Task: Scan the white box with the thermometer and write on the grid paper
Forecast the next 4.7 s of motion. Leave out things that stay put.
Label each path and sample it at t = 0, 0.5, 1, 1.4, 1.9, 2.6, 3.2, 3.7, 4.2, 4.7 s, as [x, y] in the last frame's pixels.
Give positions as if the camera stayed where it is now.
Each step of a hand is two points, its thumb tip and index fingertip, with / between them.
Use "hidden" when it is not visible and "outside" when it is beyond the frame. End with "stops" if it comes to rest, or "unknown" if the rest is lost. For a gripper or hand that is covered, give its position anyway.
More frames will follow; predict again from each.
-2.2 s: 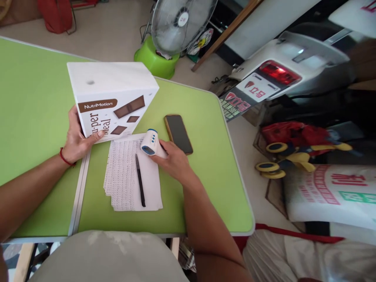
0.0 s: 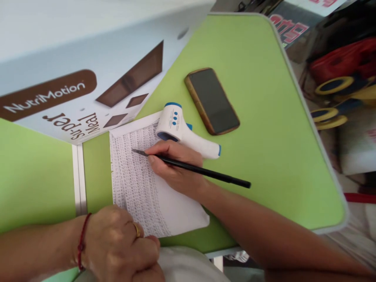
left hand: [159, 255]/[130, 272] [147, 243]/[128, 264] [146, 227]/[140, 240] [144, 224]/[141, 236] stops

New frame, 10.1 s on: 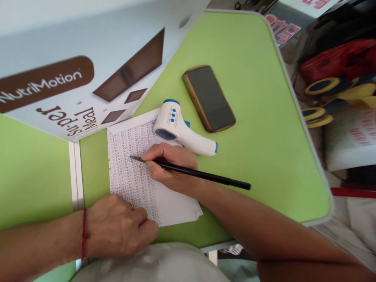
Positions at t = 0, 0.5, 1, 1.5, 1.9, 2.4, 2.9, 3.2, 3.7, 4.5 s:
black pen: [190, 172] [193, 170] [192, 170] [193, 171] [197, 169] [199, 168] [198, 171] [191, 172] [193, 172] [197, 172]

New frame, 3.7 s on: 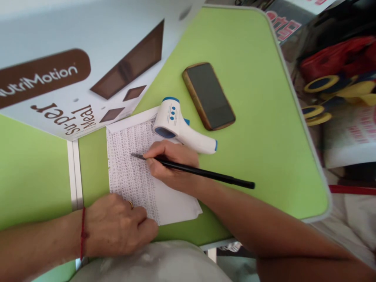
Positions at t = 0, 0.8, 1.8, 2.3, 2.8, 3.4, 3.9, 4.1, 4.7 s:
white NutriMotion box: [88, 57] [88, 57] [88, 57] [88, 57] [72, 61] [100, 83] [104, 89] stops
white and blue infrared thermometer: [182, 128] [182, 128] [182, 128] [166, 120] [167, 107] [153, 170] [144, 177] stops
black pen: [193, 170] [196, 170] [188, 188] [204, 265] stops
left hand: [141, 219]/[138, 232] [142, 220]/[138, 233] [136, 212]/[136, 225] unknown
right hand: [150, 158]/[146, 163] [152, 159]/[149, 165] [153, 156]/[142, 157] [158, 134]/[155, 119] [162, 128]/[165, 109] [131, 186]/[134, 177] [124, 191]/[129, 187] [123, 192]/[129, 189] [124, 190]/[130, 190]

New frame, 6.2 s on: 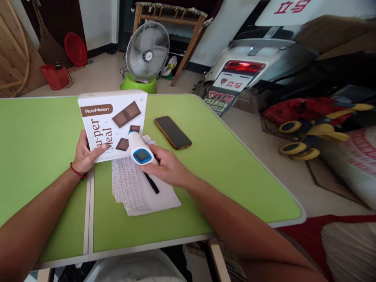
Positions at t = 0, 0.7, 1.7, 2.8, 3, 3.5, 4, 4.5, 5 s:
white NutriMotion box: [113, 124] [104, 119] stops
white and blue infrared thermometer: [141, 152] [147, 144] [156, 149] stops
black pen: [150, 181] [150, 181] [155, 165] stops
left hand: [107, 146]/[97, 132] [96, 137]/[65, 113] [139, 213]/[132, 173] [136, 208]/[132, 179] stops
right hand: [139, 167]/[138, 158] [149, 151]/[150, 148] [135, 159]/[131, 160] [137, 166]/[139, 169] stops

